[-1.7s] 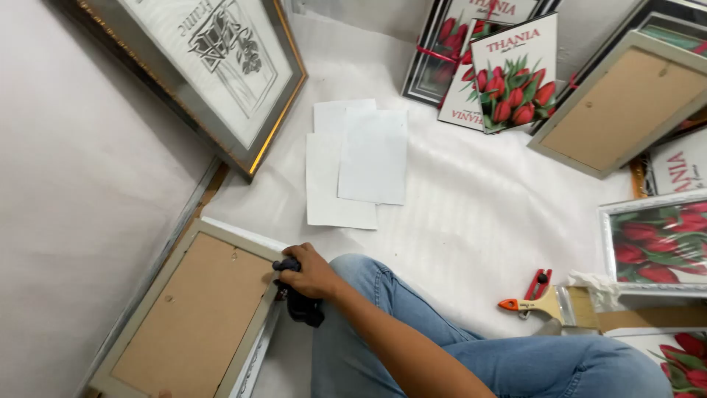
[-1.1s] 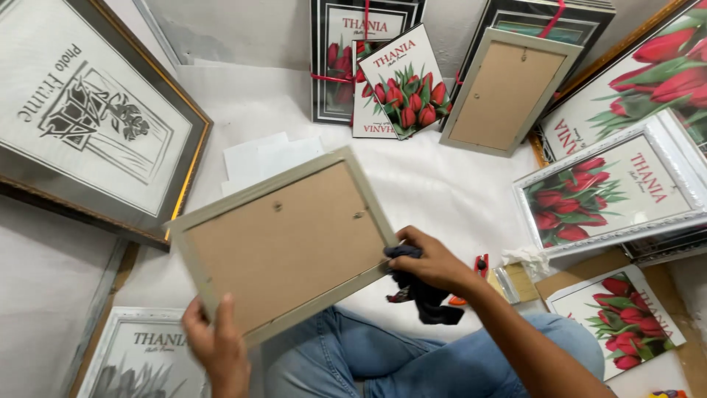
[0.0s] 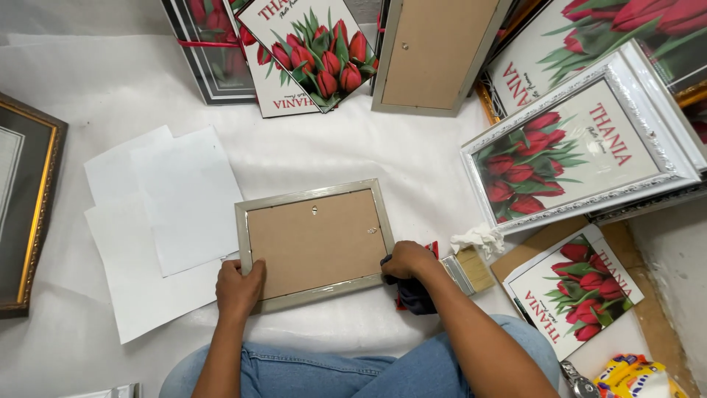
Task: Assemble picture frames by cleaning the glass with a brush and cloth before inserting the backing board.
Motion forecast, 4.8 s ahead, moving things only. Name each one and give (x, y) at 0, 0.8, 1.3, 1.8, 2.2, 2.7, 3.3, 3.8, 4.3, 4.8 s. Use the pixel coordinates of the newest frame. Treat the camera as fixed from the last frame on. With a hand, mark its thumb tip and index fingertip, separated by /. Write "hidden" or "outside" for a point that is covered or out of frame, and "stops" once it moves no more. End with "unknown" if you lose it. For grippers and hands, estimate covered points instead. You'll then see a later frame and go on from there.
silver picture frame with brown backing board: (315, 243) (320, 241) (333, 242) (333, 242) (333, 242) (333, 242) (331, 243) stops
dark cleaning cloth: (412, 292) (443, 206) stops
paintbrush with orange-tipped handle: (455, 274) (453, 273) (456, 248) (433, 231) (429, 232) (432, 232) (287, 287) (407, 231) (411, 246) (390, 185)
loose stack of white paper sheets: (168, 224) (168, 224) (168, 224) (147, 233) (153, 234) (161, 212) (154, 211) stops
left hand: (261, 262)/(243, 266) (257, 270)/(251, 268) (253, 276)/(244, 254) (234, 269)/(203, 254) (187, 267)/(129, 315) (198, 252)/(144, 275) (268, 229)/(238, 212) (269, 227)/(242, 217) (273, 233)/(249, 223) (273, 230)/(248, 220)
right hand: (385, 271)/(401, 260) (421, 290)/(424, 267) (434, 249)/(439, 239) (416, 221)/(413, 225) (415, 224)/(406, 222) (419, 225)/(409, 217) (303, 289)/(291, 284) (407, 231)/(405, 229) (406, 237)/(410, 241) (395, 189)/(394, 187)

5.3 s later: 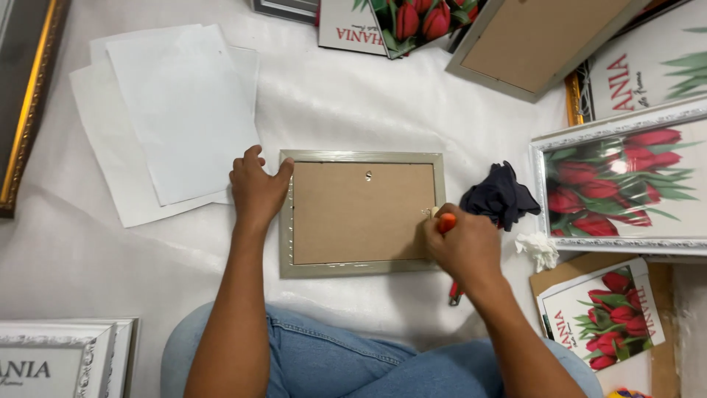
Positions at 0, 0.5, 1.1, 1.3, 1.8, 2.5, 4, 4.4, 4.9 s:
paintbrush with orange-tipped handle: (435, 226) (299, 212) (453, 165) (469, 156) (443, 243) (302, 174) (529, 254) (507, 275) (515, 283)
left hand: (291, 164)/(259, 152) (281, 154)/(255, 146) (282, 153)/(261, 147) (286, 155)/(264, 149) (285, 154)/(263, 147) (286, 153)/(265, 148) (294, 155)/(271, 148) (299, 160)/(273, 153) (302, 166)/(274, 156)
right hand: (429, 228)/(432, 226) (292, 208)/(299, 208) (462, 155)/(461, 156) (474, 154)/(471, 150) (437, 245)/(439, 244) (298, 175)/(302, 172) (498, 220)/(507, 219) (470, 256)/(496, 259) (498, 203)/(506, 179)

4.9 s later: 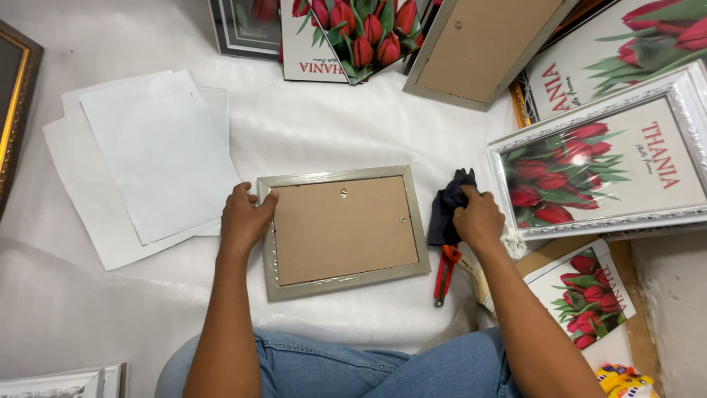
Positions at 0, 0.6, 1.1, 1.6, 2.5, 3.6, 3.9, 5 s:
silver picture frame with brown backing board: (344, 230) (342, 230) (345, 230) (345, 233) (345, 231) (344, 233) (350, 232) (381, 218)
dark cleaning cloth: (451, 207) (315, 253) (309, 217) (361, 228) (317, 260) (499, 232) stops
left hand: (276, 195)/(249, 189) (269, 217)/(252, 194) (272, 216)/(256, 194) (273, 217)/(257, 196) (274, 216)/(256, 194) (275, 218)/(248, 208) (290, 215)/(261, 230) (316, 218)/(287, 222)
right hand: (460, 210)/(464, 188) (310, 281)/(294, 269) (310, 239)/(298, 219) (346, 254)/(338, 232) (307, 279)/(302, 259) (418, 229)/(429, 222) (414, 226)/(427, 225) (457, 211)/(473, 223)

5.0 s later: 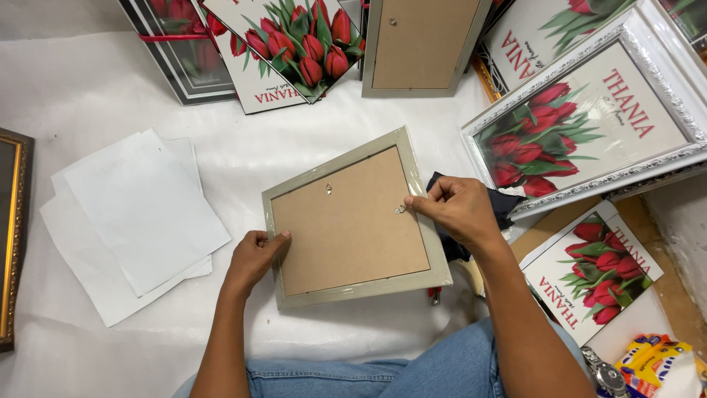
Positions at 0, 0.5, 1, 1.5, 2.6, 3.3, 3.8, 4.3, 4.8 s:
silver picture frame with brown backing board: (347, 223) (348, 225) (348, 226) (341, 224) (262, 263) (263, 258) (242, 250) (233, 243) (233, 236)
dark cleaning cloth: (475, 216) (475, 216) (475, 216) (475, 216) (438, 221) (290, 323) (279, 323) (264, 310) (280, 270)
left hand: (289, 234)/(270, 243) (292, 243)/(272, 244) (292, 242)/(269, 243) (356, 237)/(308, 197) (257, 254)/(237, 188) (264, 243)/(243, 183) (246, 246)/(228, 184) (233, 251)/(217, 188) (240, 264)/(231, 190)
right hand: (409, 203)/(429, 212) (407, 203)/(428, 215) (407, 204)/(428, 215) (407, 191)/(406, 212) (447, 200)/(443, 191) (288, 306)/(292, 293) (280, 320)/(276, 297) (271, 317)/(252, 277) (276, 280)/(273, 253)

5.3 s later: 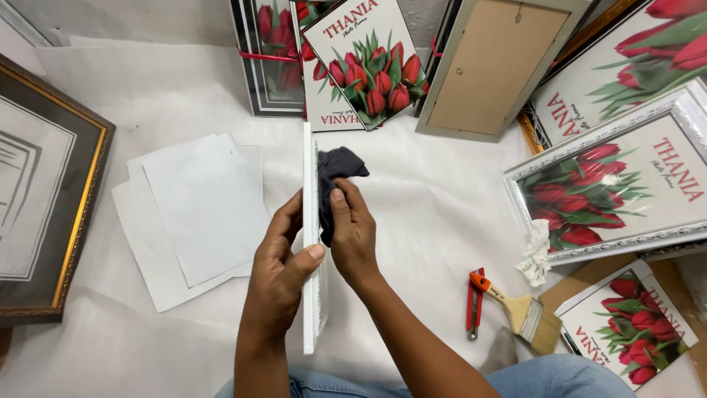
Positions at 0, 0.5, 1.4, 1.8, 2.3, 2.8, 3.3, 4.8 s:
silver picture frame with brown backing board: (313, 235) (294, 235) (285, 248) (284, 238) (284, 251) (304, 258) (396, 255) (376, 256)
dark cleaning cloth: (336, 182) (324, 223) (314, 186) (312, 204) (331, 347) (511, 298) (522, 283) (522, 283)
left hand: (316, 254)/(313, 192) (306, 254)/(291, 187) (296, 260)/(285, 196) (297, 259)/(286, 194) (291, 272)/(285, 200) (320, 272)/(301, 208) (339, 229)/(322, 209) (312, 258)/(292, 263)
right hand: (337, 198)/(328, 182) (323, 225)/(323, 216) (325, 211)/(323, 181) (316, 233)/(314, 200) (350, 351)/(334, 329) (471, 286)/(473, 270) (494, 246)/(470, 222) (444, 247)/(443, 244)

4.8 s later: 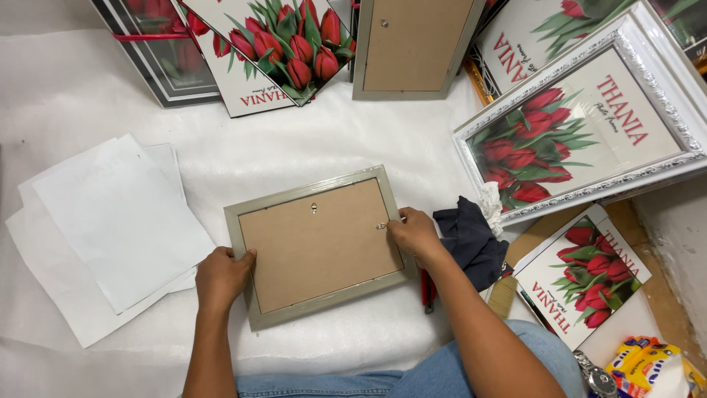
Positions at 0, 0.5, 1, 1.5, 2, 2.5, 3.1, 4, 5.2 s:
silver picture frame with brown backing board: (320, 244) (317, 247) (306, 260) (298, 264) (288, 266) (294, 256) (289, 258) (299, 254) (305, 253)
dark cleaning cloth: (471, 243) (471, 243) (454, 268) (397, 314) stops
paintbrush with orange-tipped handle: (499, 297) (499, 297) (500, 277) (500, 255) (409, 263) (331, 272) (356, 258) (264, 222) (438, 235)
left hand: (252, 256)/(236, 263) (250, 258)/(238, 262) (239, 258)/(212, 251) (185, 259)/(161, 253) (200, 259)/(179, 252) (221, 262)/(198, 250) (216, 264)/(195, 250) (219, 258)/(205, 245) (236, 260)/(215, 254)
right hand: (392, 223)/(394, 219) (402, 218)/(405, 205) (423, 263)/(432, 246) (468, 246)/(485, 241) (418, 265)/(419, 262) (340, 272)/(349, 265) (343, 268)/(353, 269) (257, 220)/(266, 223) (407, 227)/(402, 218)

